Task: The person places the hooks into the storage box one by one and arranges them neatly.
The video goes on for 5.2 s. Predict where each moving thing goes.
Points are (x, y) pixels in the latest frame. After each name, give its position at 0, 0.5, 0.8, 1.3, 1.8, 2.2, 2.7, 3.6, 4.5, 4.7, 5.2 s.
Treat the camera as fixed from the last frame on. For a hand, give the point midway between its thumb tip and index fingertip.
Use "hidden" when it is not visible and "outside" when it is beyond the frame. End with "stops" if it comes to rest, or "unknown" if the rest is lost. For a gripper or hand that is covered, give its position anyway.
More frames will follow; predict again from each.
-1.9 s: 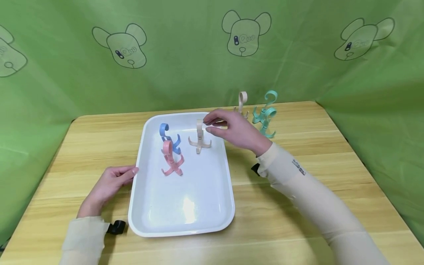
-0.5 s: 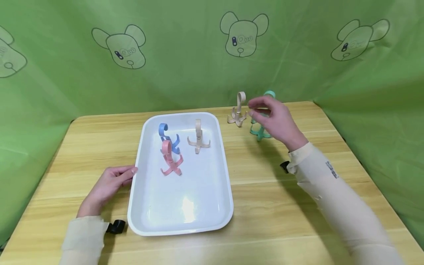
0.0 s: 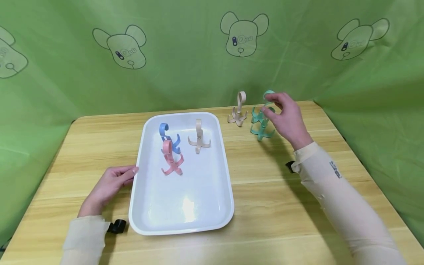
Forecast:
green plastic four-prong hook: (264, 126) (264, 126) (264, 126) (263, 125) (262, 125) (262, 123) (263, 122) (247, 122) (228, 134) (225, 136) (217, 140)
right hand: (273, 103) (276, 106) (277, 109) (278, 110) (277, 110) (277, 109) (275, 107) (260, 110) (239, 122) (237, 123) (226, 128)

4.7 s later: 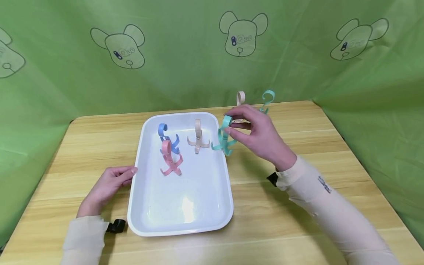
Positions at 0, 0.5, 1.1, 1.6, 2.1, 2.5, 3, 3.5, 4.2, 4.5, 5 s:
green plastic four-prong hook: (224, 136) (215, 140) (205, 149) (201, 157) (201, 159) stops
right hand: (236, 123) (225, 129) (214, 139) (210, 145) (208, 148) (208, 149) (209, 148) (219, 138) (239, 113) (246, 104) (251, 94)

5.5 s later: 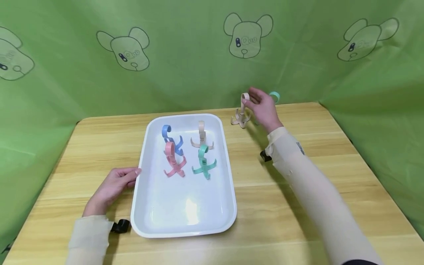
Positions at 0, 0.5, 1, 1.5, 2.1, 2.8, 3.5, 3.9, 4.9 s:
beige plastic four-prong hook: (242, 110) (242, 111) (242, 111) (243, 113) (242, 119) (242, 127) (241, 136) (243, 139) (236, 153)
right hand: (256, 95) (254, 97) (254, 99) (254, 99) (253, 105) (252, 113) (251, 121) (253, 124) (248, 142)

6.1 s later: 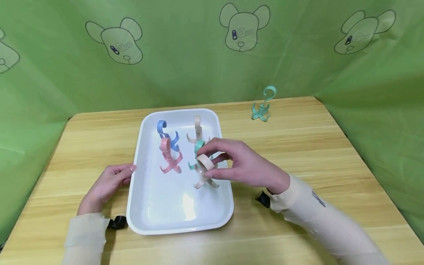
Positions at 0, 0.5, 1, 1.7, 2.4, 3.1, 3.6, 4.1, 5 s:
beige plastic four-prong hook: (205, 173) (185, 180) (173, 188) (174, 196) (175, 193) stops
right hand: (211, 165) (192, 176) (180, 184) (179, 190) (182, 181) (204, 159) (232, 136) (253, 116) (279, 94)

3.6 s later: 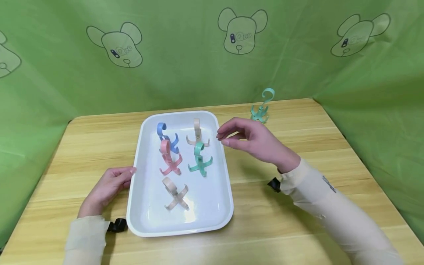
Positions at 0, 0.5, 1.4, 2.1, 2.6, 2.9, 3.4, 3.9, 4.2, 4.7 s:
green plastic four-prong hook: (263, 107) (263, 107) (263, 107) (263, 107) (263, 106) (262, 106) (262, 106) (257, 115) (254, 120) (250, 123)
right hand: (231, 137) (252, 118) (277, 95) (283, 89) (280, 95) (280, 95) (280, 93) (273, 98) (268, 102) (265, 107)

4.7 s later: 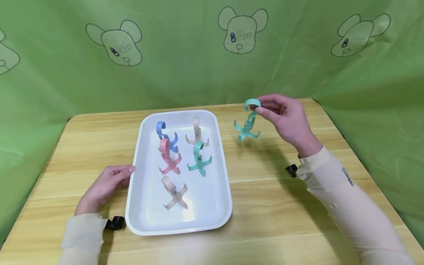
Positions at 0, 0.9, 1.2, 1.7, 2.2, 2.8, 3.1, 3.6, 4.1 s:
green plastic four-prong hook: (249, 121) (235, 140) (230, 147) (219, 161) (211, 171) (207, 182) (206, 187) (205, 190) (205, 192)
right hand: (264, 106) (250, 126) (245, 133) (233, 146) (224, 157) (218, 168) (215, 174) (214, 177) (215, 179)

